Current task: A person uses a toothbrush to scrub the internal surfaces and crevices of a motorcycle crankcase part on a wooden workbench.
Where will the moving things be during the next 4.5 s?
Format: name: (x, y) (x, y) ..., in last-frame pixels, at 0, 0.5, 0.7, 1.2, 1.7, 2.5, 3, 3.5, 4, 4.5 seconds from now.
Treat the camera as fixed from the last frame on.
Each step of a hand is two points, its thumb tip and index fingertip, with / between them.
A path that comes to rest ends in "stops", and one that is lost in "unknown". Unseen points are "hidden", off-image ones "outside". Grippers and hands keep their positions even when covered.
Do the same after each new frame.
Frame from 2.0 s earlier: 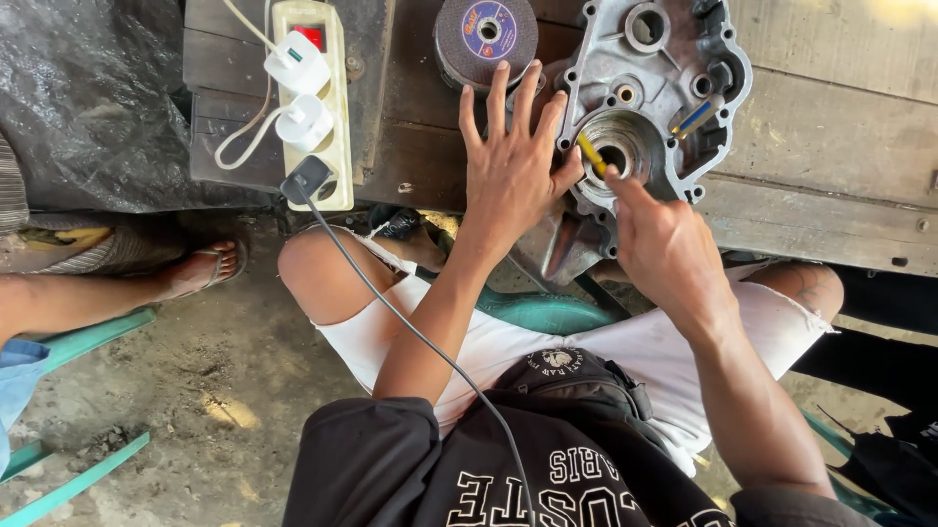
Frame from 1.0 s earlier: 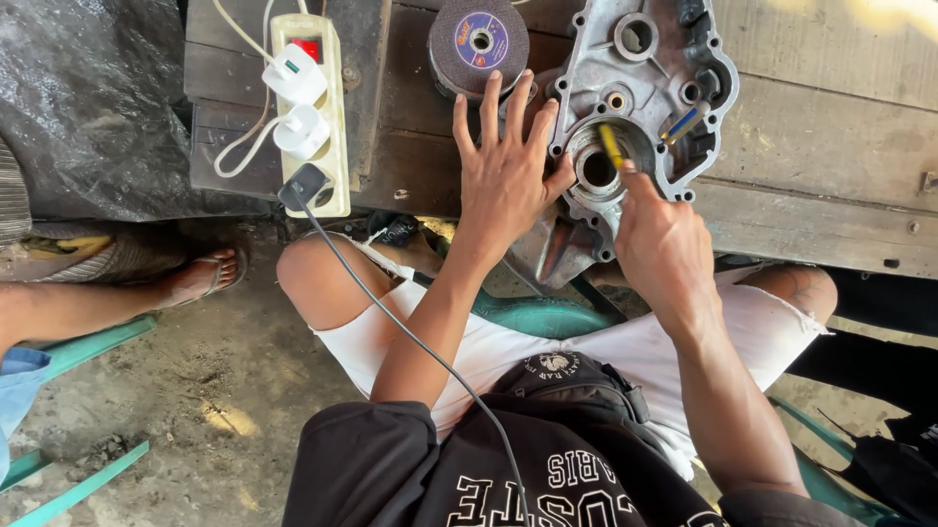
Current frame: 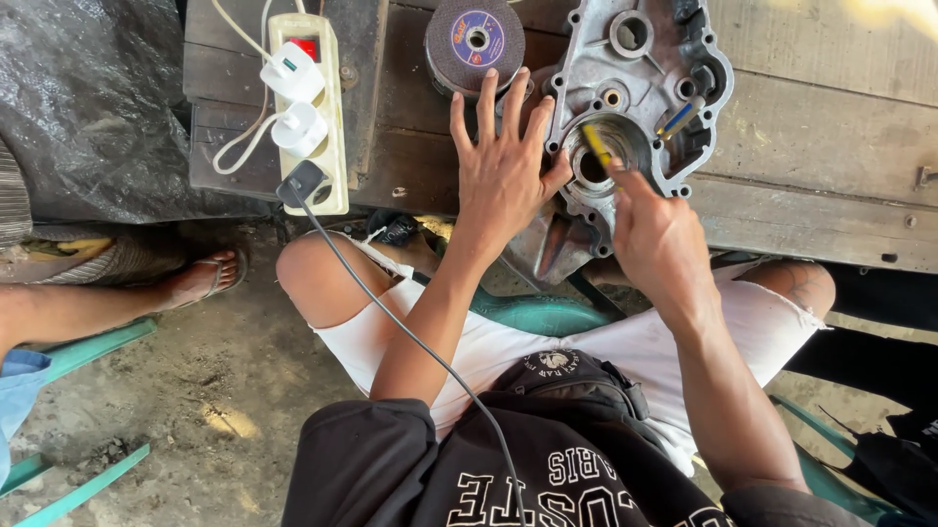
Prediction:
yellow toothbrush: (605, 158) (618, 154) (644, 191) (587, 171) (644, 181) (610, 155) (624, 157) (614, 155) (619, 156) (626, 208)
right hand: (631, 200)/(610, 168) (639, 194)/(630, 162) (660, 230)/(650, 200) (612, 212)/(594, 181) (665, 221)/(651, 188) (634, 191)/(621, 161) (640, 196)/(630, 167) (635, 192)/(624, 163) (640, 194)/(624, 166) (655, 243)/(638, 221)

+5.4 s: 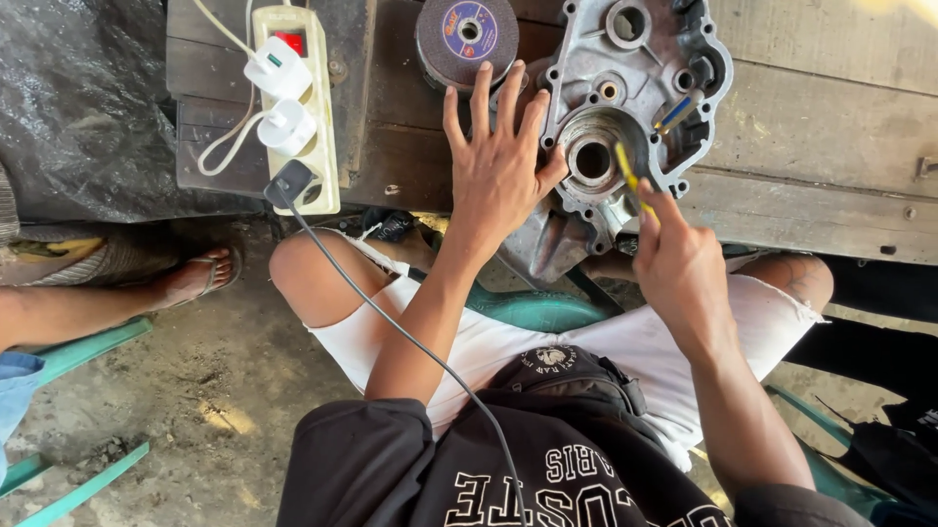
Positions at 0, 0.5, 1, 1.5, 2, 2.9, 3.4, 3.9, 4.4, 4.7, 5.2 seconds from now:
yellow toothbrush: (632, 181) (637, 167) (631, 164) (639, 189) (639, 203) (634, 179) (635, 170) (631, 216) (646, 215) (639, 186) (634, 191)
right hand: (650, 218)/(641, 188) (652, 207)/(645, 177) (644, 210)/(635, 173) (646, 234)/(642, 198) (648, 244)/(641, 213) (646, 219)/(639, 186) (647, 218)/(636, 180) (635, 251)/(630, 234) (656, 250)/(642, 249) (648, 218)/(636, 240) (637, 221)/(618, 248)

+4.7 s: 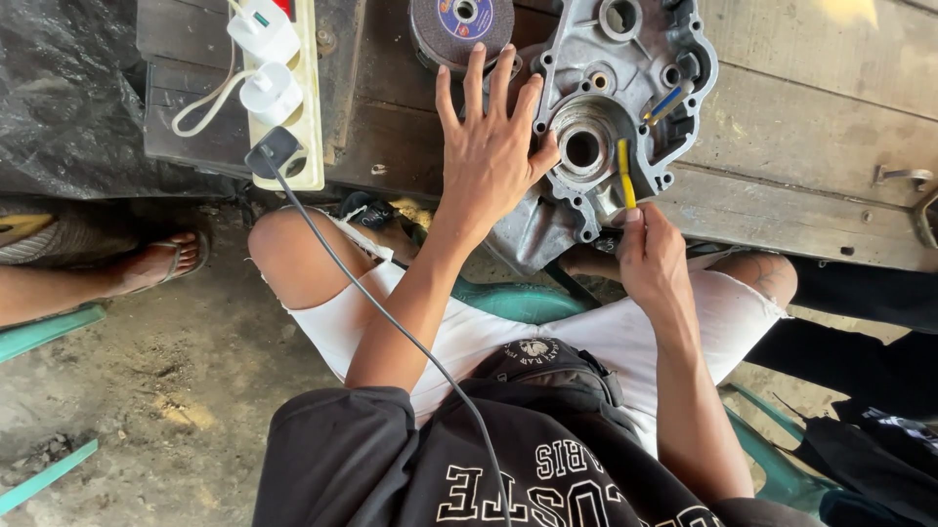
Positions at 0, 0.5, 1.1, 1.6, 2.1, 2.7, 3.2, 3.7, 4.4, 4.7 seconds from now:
yellow toothbrush: (626, 179) (621, 182) (620, 225) (625, 238) (622, 240) (631, 208) (627, 164) (623, 169) (624, 146) (613, 172)
right hand: (633, 210)/(621, 232) (624, 212)/(604, 239) (628, 248)/(616, 272) (645, 252)/(633, 287) (646, 252)/(632, 287) (654, 243)/(641, 226) (628, 206)/(632, 161) (632, 228)/(633, 168) (630, 201)/(631, 145) (618, 232)/(619, 174)

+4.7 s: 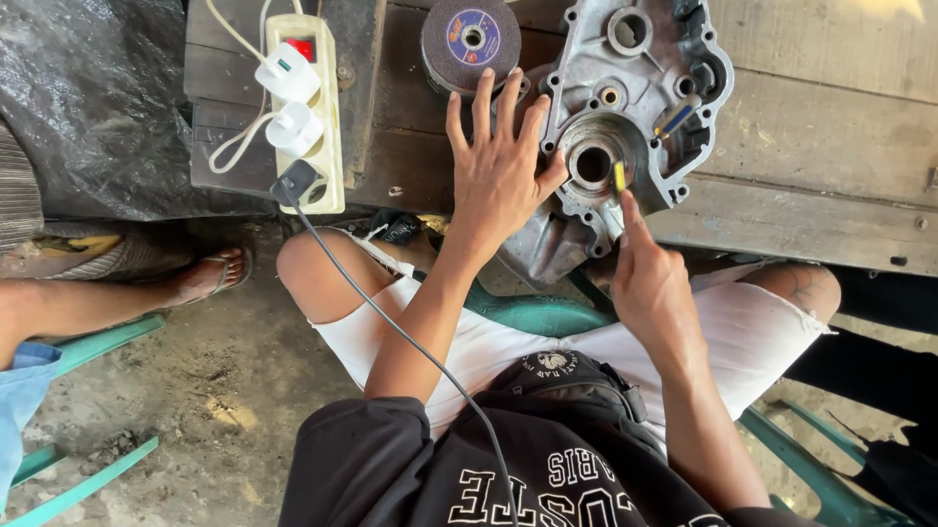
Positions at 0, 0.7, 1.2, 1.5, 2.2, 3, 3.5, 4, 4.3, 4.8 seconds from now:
yellow toothbrush: (621, 189) (626, 168) (631, 189) (635, 164) (624, 151) (626, 152) (625, 170) (620, 182) (620, 182) (624, 171)
right hand: (629, 249)/(628, 190) (632, 229)/(631, 167) (638, 255)/(633, 196) (631, 235)/(629, 175) (629, 227)/(628, 161) (628, 218)/(624, 157) (628, 240)/(623, 177) (626, 254)/(621, 189) (621, 256)/(623, 186) (625, 235)/(624, 177)

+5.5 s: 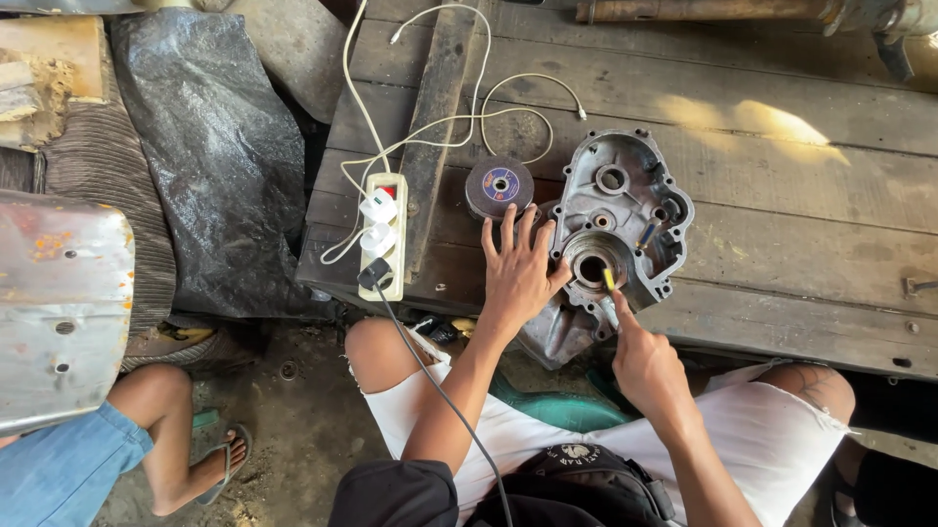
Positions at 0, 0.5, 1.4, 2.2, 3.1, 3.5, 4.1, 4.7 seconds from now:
yellow toothbrush: (611, 287) (617, 273) (617, 262) (617, 271) (609, 285) (607, 297) (618, 268) (620, 266)
right hand: (624, 340)/(616, 292) (623, 325)/(617, 279) (627, 314)/(622, 268) (627, 318)/(620, 276) (619, 334)/(612, 290) (620, 348)/(610, 303) (630, 314)/(622, 272) (631, 316)/(623, 271)

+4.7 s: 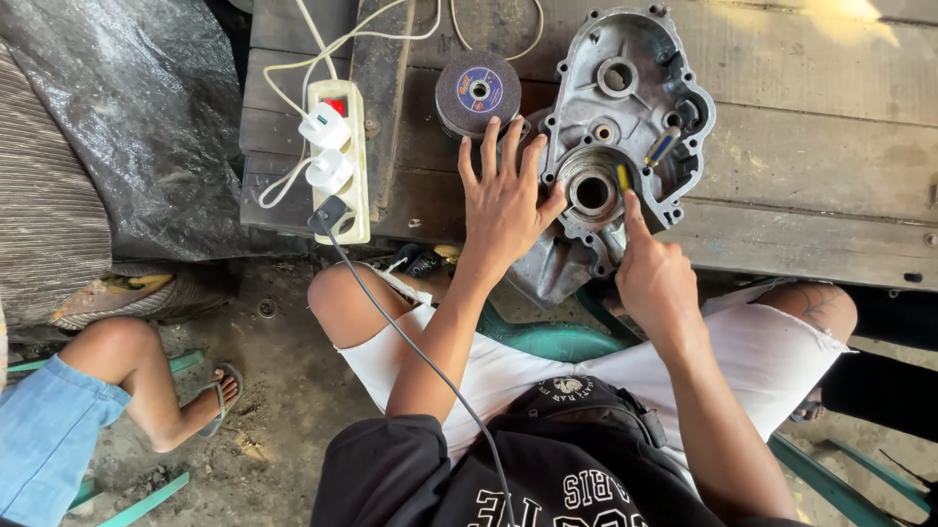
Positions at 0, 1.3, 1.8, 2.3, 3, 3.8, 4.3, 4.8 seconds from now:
yellow toothbrush: (624, 189) (623, 182) (614, 175) (629, 194) (635, 260) (549, 237) (534, 249) (534, 227)
left hand: (559, 188)/(542, 143) (557, 188)/(542, 143) (556, 189)/(543, 144) (559, 182)/(540, 140) (560, 180)/(539, 140) (478, 184)/(488, 158) stops
right hand: (634, 248)/(627, 195) (636, 236)/(627, 188) (628, 230)/(616, 182) (646, 250)/(636, 197) (656, 308)/(641, 262) (580, 286)/(554, 236) (575, 304)/(541, 251) (569, 290)/(540, 235)

